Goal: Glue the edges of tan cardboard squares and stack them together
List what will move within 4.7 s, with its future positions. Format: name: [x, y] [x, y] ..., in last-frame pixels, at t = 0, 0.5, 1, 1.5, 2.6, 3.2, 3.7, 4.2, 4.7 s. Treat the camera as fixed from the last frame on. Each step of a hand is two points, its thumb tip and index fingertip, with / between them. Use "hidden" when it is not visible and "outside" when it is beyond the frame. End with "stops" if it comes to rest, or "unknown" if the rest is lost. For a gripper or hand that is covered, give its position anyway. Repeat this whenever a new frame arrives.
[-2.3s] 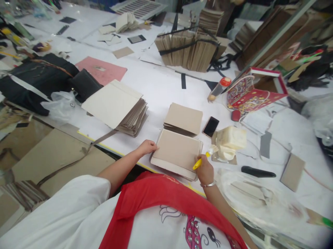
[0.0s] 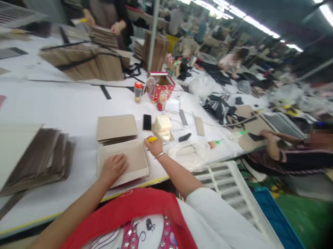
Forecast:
yellow-handled glue brush: [151, 140] [189, 153] [188, 157] [173, 155] [143, 137] [143, 137] [144, 139] [140, 149] [133, 144]
cream backing sheet: [127, 176] [127, 176] [127, 176] [127, 176] [122, 146] [122, 146] [127, 175] stops
left hand: [128, 164]/[129, 158] [129, 165]/[130, 158] [129, 164]/[129, 158] [147, 160]/[143, 149] [104, 148]/[103, 155] [105, 148]/[103, 155] [107, 150]/[105, 145] [113, 159]/[110, 149] [111, 153]/[112, 146]
right hand: [148, 140]/[148, 141] [189, 155]/[188, 152] [188, 158]/[186, 156] [167, 154]/[167, 155] [136, 140]/[140, 137] [138, 139]/[140, 137] [138, 142]/[138, 138] [140, 150]/[137, 146] [131, 148]/[129, 145]

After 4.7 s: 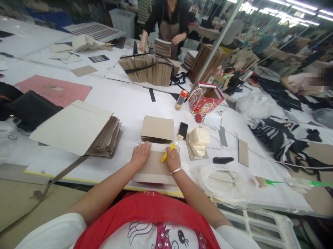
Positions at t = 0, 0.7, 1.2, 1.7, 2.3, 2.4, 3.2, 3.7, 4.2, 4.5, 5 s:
yellow-handled glue brush: [169, 151] [185, 167] [241, 189] [211, 175] [174, 158] [179, 160] [204, 150] [217, 146] [221, 145] [213, 152] [207, 158]
cream backing sheet: [71, 127] [71, 127] [71, 127] [73, 125] [151, 159] [157, 160] [159, 163] stops
left hand: [150, 153]/[151, 147] [153, 163]/[157, 154] [156, 186]/[160, 172] [88, 148]/[78, 139] [157, 184]/[161, 171] [155, 187]/[160, 171] [159, 182]/[161, 174] stops
right hand: [168, 153]/[166, 151] [183, 168]/[179, 166] [242, 192]/[237, 190] unknown

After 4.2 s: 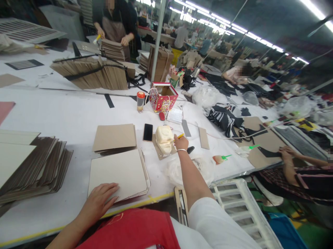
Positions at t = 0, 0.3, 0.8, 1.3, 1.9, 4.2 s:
yellow-handled glue brush: [178, 138] [174, 146] [170, 154] [174, 147] [177, 148] hidden
left hand: [116, 198]/[119, 188] [116, 199]/[119, 188] [115, 199]/[119, 189] [114, 199]/[118, 189] [114, 200]/[118, 190] [122, 146]/[119, 145]
right hand: [176, 136]/[176, 140] [172, 144]/[172, 148] [169, 155]/[168, 152] [170, 147]/[170, 151] [174, 148]/[173, 150] unknown

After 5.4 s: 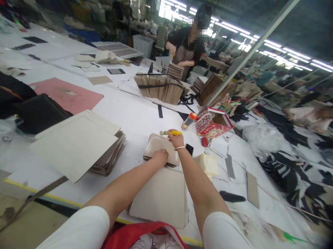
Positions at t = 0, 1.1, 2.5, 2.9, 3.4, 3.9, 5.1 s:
yellow-handled glue brush: [172, 133] [206, 199] [192, 195] [193, 195] [191, 193] [191, 193] [196, 184]
tan cardboard square: [161, 147] [169, 168] [160, 189] [160, 189] [161, 189] [161, 190] [162, 192]
left hand: [165, 159]/[166, 155] [169, 196]/[165, 183] [140, 196]/[135, 201] [141, 197]/[136, 201] [141, 195]/[135, 199] [139, 197]/[135, 200] [153, 199]/[158, 190]
right hand: [168, 131]/[168, 132] [196, 193]/[201, 192] [187, 195]/[188, 192] [187, 195]/[188, 192] [185, 194]/[187, 190] [184, 193]/[187, 190] [189, 183]/[188, 177]

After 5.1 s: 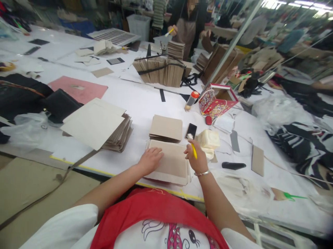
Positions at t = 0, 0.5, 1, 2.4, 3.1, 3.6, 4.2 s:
yellow-handled glue brush: [193, 147] [178, 143] [236, 183] [228, 180] [191, 150] [190, 148] [189, 148]
cream backing sheet: [165, 178] [165, 178] [165, 178] [165, 178] [166, 147] stops
left hand: [159, 162]/[162, 156] [163, 169]/[166, 161] [165, 169]/[167, 161] [200, 185]/[198, 160] [156, 146]/[154, 148] [155, 143]/[151, 147] [155, 144]/[152, 147]
right hand: [186, 146]/[187, 143] [174, 143]/[174, 145] [231, 175]/[228, 170] [216, 178]/[221, 173] [183, 149]/[188, 147] [183, 148]/[186, 146] [183, 149]/[186, 145]

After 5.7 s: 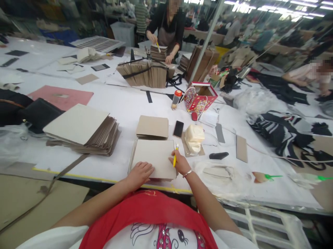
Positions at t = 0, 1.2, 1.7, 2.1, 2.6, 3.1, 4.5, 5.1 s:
yellow-handled glue brush: [175, 157] [156, 111] [167, 126] [181, 133] [177, 140] [183, 154] [176, 157] [176, 155]
tan cardboard square: [153, 127] [153, 127] [153, 127] [154, 125] [156, 123] [154, 147] [153, 156] [154, 155]
cream backing sheet: [154, 158] [153, 166] stops
left hand: [149, 179]/[155, 170] [156, 134]/[155, 132] [155, 134]/[156, 130] [155, 131]/[155, 130] [149, 131]/[146, 129] [136, 154]/[136, 151] [134, 160]/[129, 167] [134, 160]/[131, 165]
right hand: [170, 158]/[172, 155] [153, 110]/[153, 114] [165, 126]/[165, 125] [178, 133]/[177, 129] [170, 138]/[173, 137] [174, 154]/[178, 152] [172, 157]/[174, 155] [170, 156]/[173, 153]

